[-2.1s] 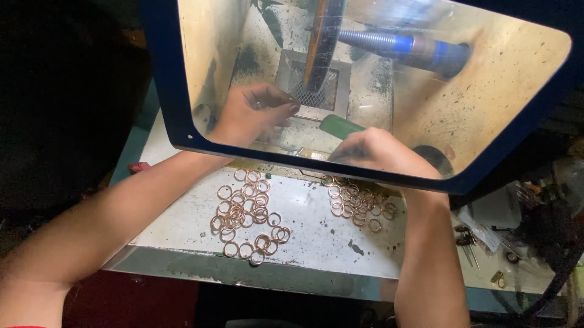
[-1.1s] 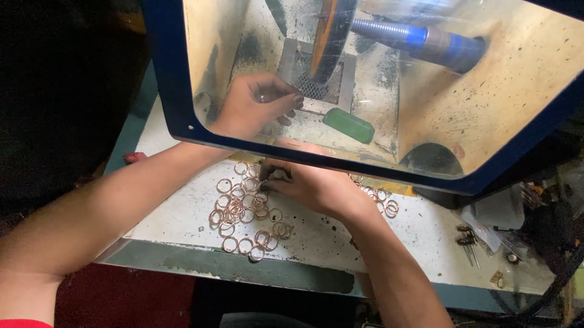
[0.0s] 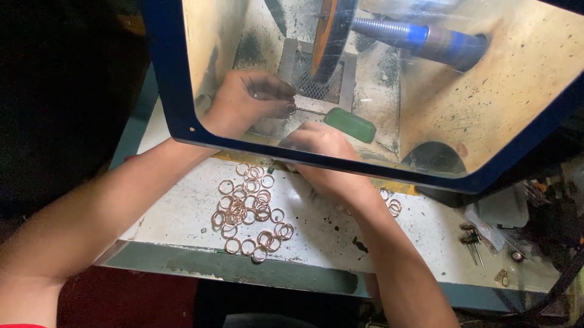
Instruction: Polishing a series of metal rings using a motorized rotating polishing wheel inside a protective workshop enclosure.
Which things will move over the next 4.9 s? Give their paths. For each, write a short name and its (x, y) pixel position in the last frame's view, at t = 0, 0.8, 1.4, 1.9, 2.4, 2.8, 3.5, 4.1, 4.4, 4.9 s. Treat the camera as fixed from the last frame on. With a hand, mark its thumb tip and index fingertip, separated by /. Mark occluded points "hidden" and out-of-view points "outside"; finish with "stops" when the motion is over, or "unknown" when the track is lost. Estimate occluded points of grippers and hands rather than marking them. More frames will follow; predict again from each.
rose-gold metal ring: (294, 100) (293, 101) (293, 99) (293, 99) hidden hidden (300, 100) (312, 89) (310, 89) (305, 85)
left hand: (295, 109)/(294, 92) (294, 108)/(293, 92) (295, 104)/(292, 88) (295, 103)/(291, 87) (295, 103)/(291, 88) (295, 101)/(290, 86) (298, 100)/(298, 87) (309, 85)/(305, 73) (310, 86)/(302, 66) (298, 92)/(299, 73)
right hand: (292, 156)/(286, 150) (272, 153)/(277, 149) (314, 89)/(340, 97) (314, 87)/(340, 98) (322, 83)/(352, 99) (305, 96)/(335, 105) (306, 107)/(307, 95) (315, 94)/(319, 83) (312, 92)/(310, 83) (306, 96)/(299, 91)

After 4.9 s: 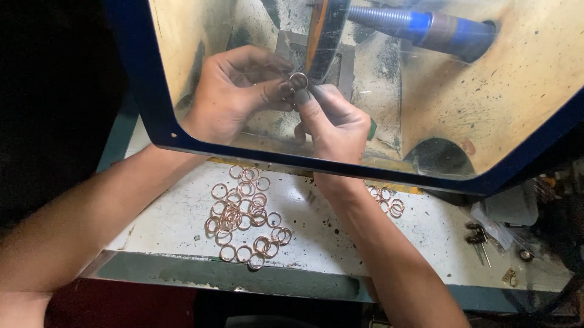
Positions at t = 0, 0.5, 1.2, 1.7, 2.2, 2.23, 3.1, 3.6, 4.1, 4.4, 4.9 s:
rose-gold metal ring: (298, 81) (305, 91) (301, 86) (305, 81) (308, 85) (307, 84) (306, 81) (308, 83) (302, 77) (302, 91) (305, 102)
left hand: (291, 89)/(292, 68) (293, 91)/(297, 82) (293, 92)/(297, 74) (295, 79)/(294, 66) (298, 82)/(288, 83) (297, 80)/(288, 80) (298, 86)/(289, 82) (304, 88)/(297, 66) (299, 88)/(291, 66) (298, 104)/(296, 79) (302, 109)/(310, 91)
right hand: (300, 93)/(293, 87) (310, 100)/(304, 91) (301, 99)/(298, 88) (304, 88)/(301, 75) (313, 90)/(308, 83) (311, 89)/(306, 81) (308, 92)/(307, 82) (312, 89)/(312, 81) (308, 90)/(304, 82) (305, 103)/(304, 90) (299, 106)/(308, 101)

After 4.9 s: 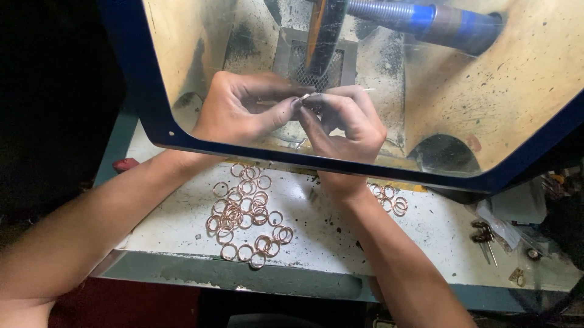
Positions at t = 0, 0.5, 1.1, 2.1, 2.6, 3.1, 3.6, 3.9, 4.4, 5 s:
rose-gold metal ring: (303, 97) (305, 89) (307, 75) (305, 77) (308, 79) (302, 92) (306, 84) (308, 80) (306, 79) (307, 87)
left hand: (300, 105)/(308, 87) (301, 89)/(303, 81) (313, 84)/(311, 76) (300, 84)/(303, 73) (302, 89)/(306, 80) (299, 101)/(303, 89) (302, 90)/(300, 78) (304, 81)/(302, 77) (308, 76)/(308, 71) (300, 86)/(302, 73)
right hand: (298, 102)/(306, 97) (303, 95)/(302, 91) (310, 81)/(305, 80) (309, 80)/(304, 79) (310, 81)/(307, 81) (303, 99)/(300, 96) (308, 91)/(305, 84) (309, 83)/(308, 77) (311, 81)/(313, 72) (306, 94)/(310, 84)

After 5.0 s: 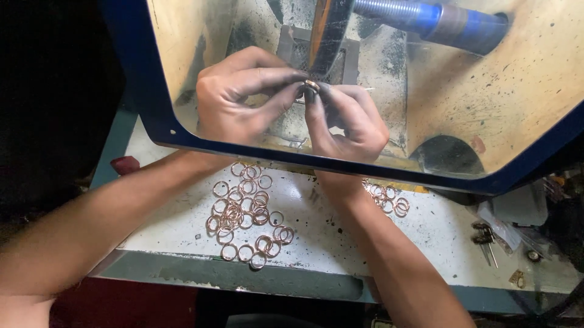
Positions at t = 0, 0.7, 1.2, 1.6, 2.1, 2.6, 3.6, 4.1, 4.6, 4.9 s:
rose-gold metal ring: (311, 86) (310, 80) (312, 77) (308, 71) (313, 84) (313, 81) (317, 85) (313, 78) (313, 76) (320, 84)
left hand: (304, 84)/(306, 71) (305, 78)/(313, 78) (303, 78)/(311, 75) (300, 71)/(306, 70) (308, 82)/(306, 61) (317, 77)/(284, 46) (315, 85)/(288, 51) (314, 76)/(281, 45) (314, 78)/(282, 42) (317, 86)/(286, 50)
right hand: (310, 92)/(314, 82) (314, 85)/(312, 86) (313, 82)/(311, 83) (310, 81)/(311, 79) (315, 91)/(320, 78) (317, 81)/(314, 78) (319, 91)/(322, 81) (314, 82)/(314, 75) (314, 85)/(317, 75) (321, 90)/(321, 82)

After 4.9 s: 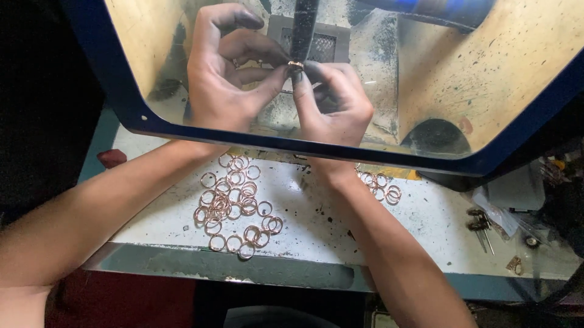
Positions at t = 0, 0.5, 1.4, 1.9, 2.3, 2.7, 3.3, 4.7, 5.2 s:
rose-gold metal ring: (296, 65) (289, 60) (293, 66) (291, 62) (284, 56) (287, 57) (292, 62) stops
left hand: (292, 67)/(255, 27) (294, 61)/(254, 32) (289, 67)/(249, 33) (296, 63)/(257, 37) (285, 58)/(251, 35) (287, 61)/(245, 15) (294, 67)/(255, 41) (281, 61)/(259, 48) (284, 58)/(270, 47)
right hand: (298, 72)/(299, 64) (292, 65)/(298, 58) (299, 71)/(302, 59) (294, 66)/(296, 59) (288, 60)/(288, 60) (288, 69)/(294, 58) (293, 69)/(296, 61) (284, 72)/(290, 62) (287, 69)/(292, 60)

